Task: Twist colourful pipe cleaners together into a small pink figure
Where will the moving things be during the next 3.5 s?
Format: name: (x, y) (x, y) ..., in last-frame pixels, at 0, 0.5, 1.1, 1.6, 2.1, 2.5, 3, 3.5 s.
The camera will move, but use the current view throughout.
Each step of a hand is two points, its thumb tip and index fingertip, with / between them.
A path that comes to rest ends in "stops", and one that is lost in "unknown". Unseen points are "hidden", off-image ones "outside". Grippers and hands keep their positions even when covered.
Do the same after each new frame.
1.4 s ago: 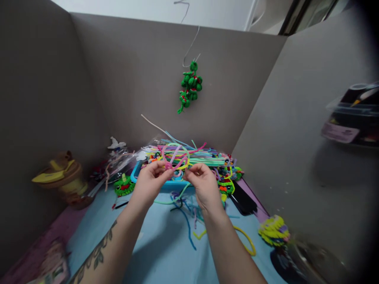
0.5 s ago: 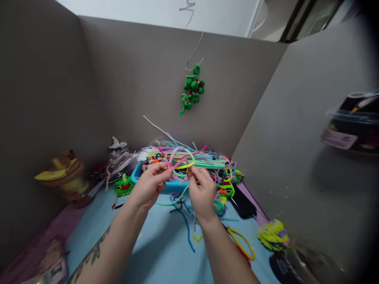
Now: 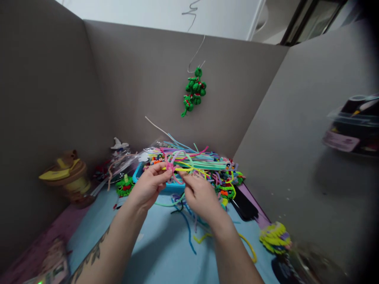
right hand: (188, 184)/(175, 173) (182, 176)/(178, 175) (186, 177)/(181, 170) (184, 178)/(175, 169) (181, 181)/(171, 171) (178, 187)/(172, 168) (199, 170)/(200, 163) (181, 176)/(181, 176)

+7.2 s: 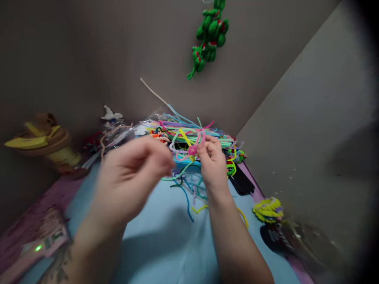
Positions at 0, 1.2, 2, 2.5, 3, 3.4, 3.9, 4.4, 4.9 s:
pink and pastel pipe cleaner figure: (189, 148) (170, 168) (176, 192) (172, 190) (172, 189) (172, 192) (171, 192) stops
right hand: (199, 143)/(196, 152) (191, 163)/(189, 166) (191, 194)/(185, 191) (189, 200)/(181, 198) (182, 196)/(184, 193) (186, 192)/(184, 188) (186, 196)/(182, 191) (184, 201)/(176, 190) (182, 203)/(172, 190)

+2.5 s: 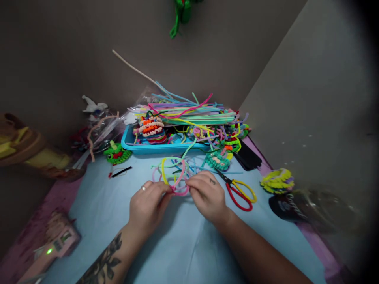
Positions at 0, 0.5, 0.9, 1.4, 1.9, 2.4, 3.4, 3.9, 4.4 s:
left hand: (171, 192)/(171, 193) (169, 190)/(168, 191) (170, 187)/(164, 187) (169, 182)/(160, 180) (171, 184)/(170, 183) (169, 186)/(168, 189) (172, 188)/(166, 191) (180, 195)/(176, 196) (179, 198)/(180, 199)
right hand: (192, 186)/(183, 186) (184, 183)/(187, 180) (188, 178)/(186, 175) (189, 182)/(184, 178) (188, 188)/(177, 178) (186, 190)/(173, 178) (184, 191)/(175, 183) (181, 191)/(179, 189) (183, 191)/(180, 194)

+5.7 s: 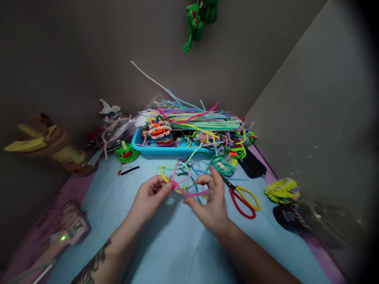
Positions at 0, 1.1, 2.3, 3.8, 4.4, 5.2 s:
left hand: (173, 183)/(170, 187) (180, 196)/(181, 201) (181, 191)/(182, 189) (180, 192)/(177, 200) (179, 190)/(178, 196) (174, 182)/(174, 185)
right hand: (186, 196)/(209, 168) (187, 193)/(187, 199) (191, 183)/(191, 189) (197, 182)/(191, 182) (192, 185)/(189, 188) (192, 184)/(196, 184)

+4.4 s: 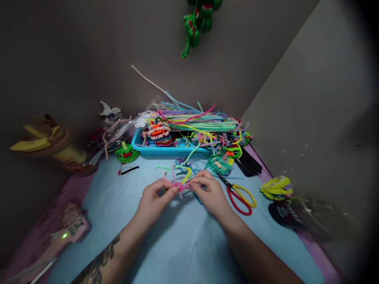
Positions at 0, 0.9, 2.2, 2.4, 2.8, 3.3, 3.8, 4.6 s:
pink and pastel pipe cleaner figure: (180, 183) (176, 181) (175, 182) (173, 182) (172, 181) (171, 181) (176, 186) (179, 187)
left hand: (178, 187)/(177, 193) (173, 180)/(172, 183) (173, 179)/(175, 182) (176, 182)/(177, 183) (175, 182)/(178, 182) (172, 181)/(171, 185) (175, 183)/(174, 190) (179, 186)/(175, 193)
right hand: (190, 183)/(187, 186) (190, 181)/(194, 182) (188, 193)/(174, 182) (188, 191)/(174, 181) (183, 194)/(174, 182) (178, 205)/(172, 201) (185, 188)/(183, 192) (185, 191)/(186, 197)

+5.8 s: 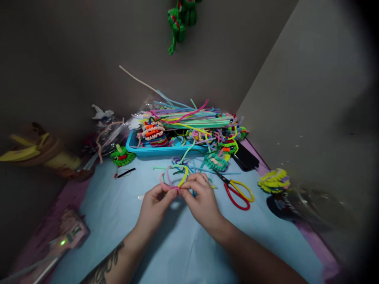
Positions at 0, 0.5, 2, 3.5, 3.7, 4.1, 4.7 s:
pink and pastel pipe cleaner figure: (175, 182) (177, 185) (178, 188) (177, 190) (176, 189) (166, 182) (167, 183)
left hand: (176, 191)/(177, 194) (178, 191)/(178, 193) (174, 190)/(175, 197) (178, 191)/(172, 179) (179, 194)/(171, 178) (166, 182)/(154, 175) (168, 187)/(157, 175)
right hand: (182, 187)/(179, 192) (183, 188)/(181, 193) (181, 189)/(182, 192) (180, 187)/(180, 193) (181, 187)/(181, 190) (188, 181)/(185, 176) (180, 190)/(178, 179)

